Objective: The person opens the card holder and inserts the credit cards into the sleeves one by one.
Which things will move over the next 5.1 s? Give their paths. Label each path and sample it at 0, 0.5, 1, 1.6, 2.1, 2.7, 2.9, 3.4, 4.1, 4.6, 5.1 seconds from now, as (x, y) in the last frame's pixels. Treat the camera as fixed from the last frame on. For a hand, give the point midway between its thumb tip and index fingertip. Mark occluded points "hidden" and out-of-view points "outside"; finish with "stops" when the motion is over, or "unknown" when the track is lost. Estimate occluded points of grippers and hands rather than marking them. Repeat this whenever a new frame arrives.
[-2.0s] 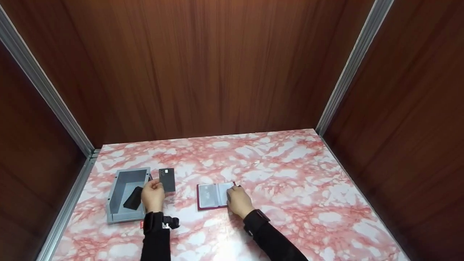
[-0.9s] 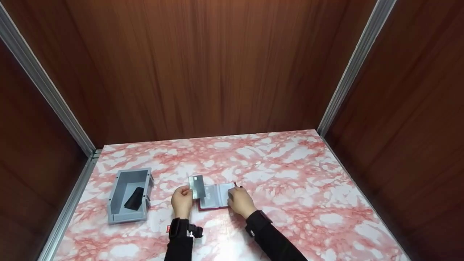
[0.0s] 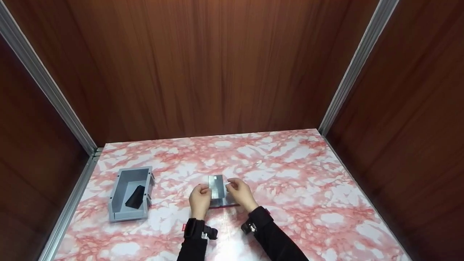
black credit card with chip: (216, 186) (222, 189) (222, 190) (226, 189) (225, 190) (224, 191) (223, 191) (220, 193) (216, 194) (211, 195) (209, 195)
left hand: (213, 186) (218, 188) (217, 188) (204, 190) (204, 194) stops
right hand: (231, 181) (230, 183) (231, 183) (235, 184) (234, 184) (234, 186) (233, 186) (230, 188) (225, 187) (222, 188) (220, 190)

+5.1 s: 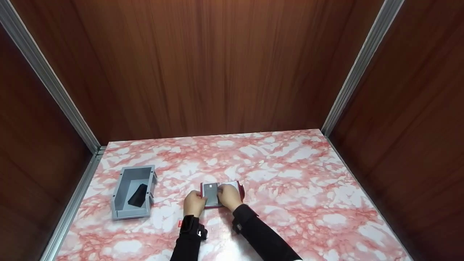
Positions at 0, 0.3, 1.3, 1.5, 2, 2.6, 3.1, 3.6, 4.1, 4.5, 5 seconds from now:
right hand: (222, 189) (225, 187) (235, 179) (235, 180) (235, 182) (236, 181) (235, 185) (232, 185) (225, 188) (222, 189) (221, 190)

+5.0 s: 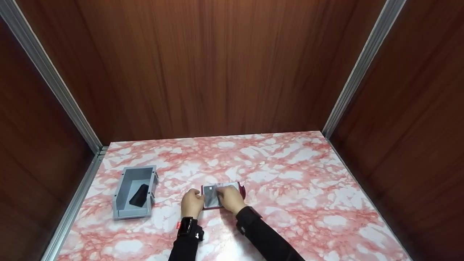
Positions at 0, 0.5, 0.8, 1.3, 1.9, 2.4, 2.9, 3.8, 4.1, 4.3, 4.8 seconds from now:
left hand: (205, 192) (210, 195) (211, 197) (210, 198) (210, 198) (209, 198) (209, 198) (204, 194) (196, 185) (189, 181) (164, 174)
right hand: (221, 191) (220, 190) (221, 190) (222, 190) (231, 188) (235, 192) (239, 196) stops

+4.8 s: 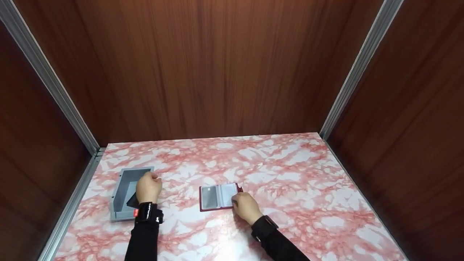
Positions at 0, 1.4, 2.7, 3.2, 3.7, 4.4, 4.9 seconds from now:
black credit card: (133, 201) (141, 191) (142, 192) (144, 192) (143, 191) (144, 189) (143, 186)
left hand: (162, 176) (142, 191) (141, 191) (142, 194) (141, 194) (142, 193) (139, 190)

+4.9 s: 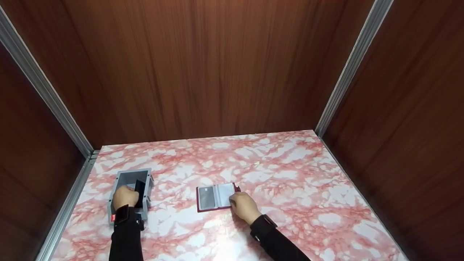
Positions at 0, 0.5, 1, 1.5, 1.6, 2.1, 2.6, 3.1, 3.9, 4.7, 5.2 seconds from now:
black credit card: (139, 188) (135, 178) (141, 168) (165, 168) (170, 169) (189, 175) (204, 182) (216, 186) (221, 190) stops
left hand: (135, 193) (131, 179) (137, 169) (162, 170) (167, 170) (187, 176) (202, 182) (214, 187) (218, 190) (207, 189) (203, 193)
right hand: (235, 199) (235, 199) (235, 200) (235, 197) (235, 196) (232, 188) (230, 184) stops

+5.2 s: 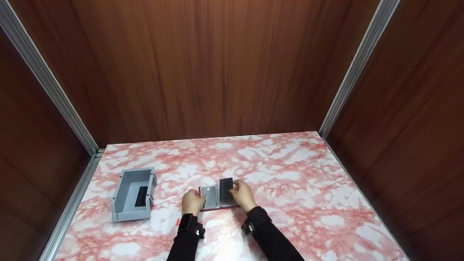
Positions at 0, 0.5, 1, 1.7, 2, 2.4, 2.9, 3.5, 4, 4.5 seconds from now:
black credit card: (226, 190) (226, 190) (225, 191) (223, 192) (222, 194) (219, 195) (214, 196) (209, 197) stops
right hand: (235, 184) (236, 185) (234, 186) (233, 187) (232, 189) (229, 189) (224, 192) (222, 195) (223, 194) (228, 187)

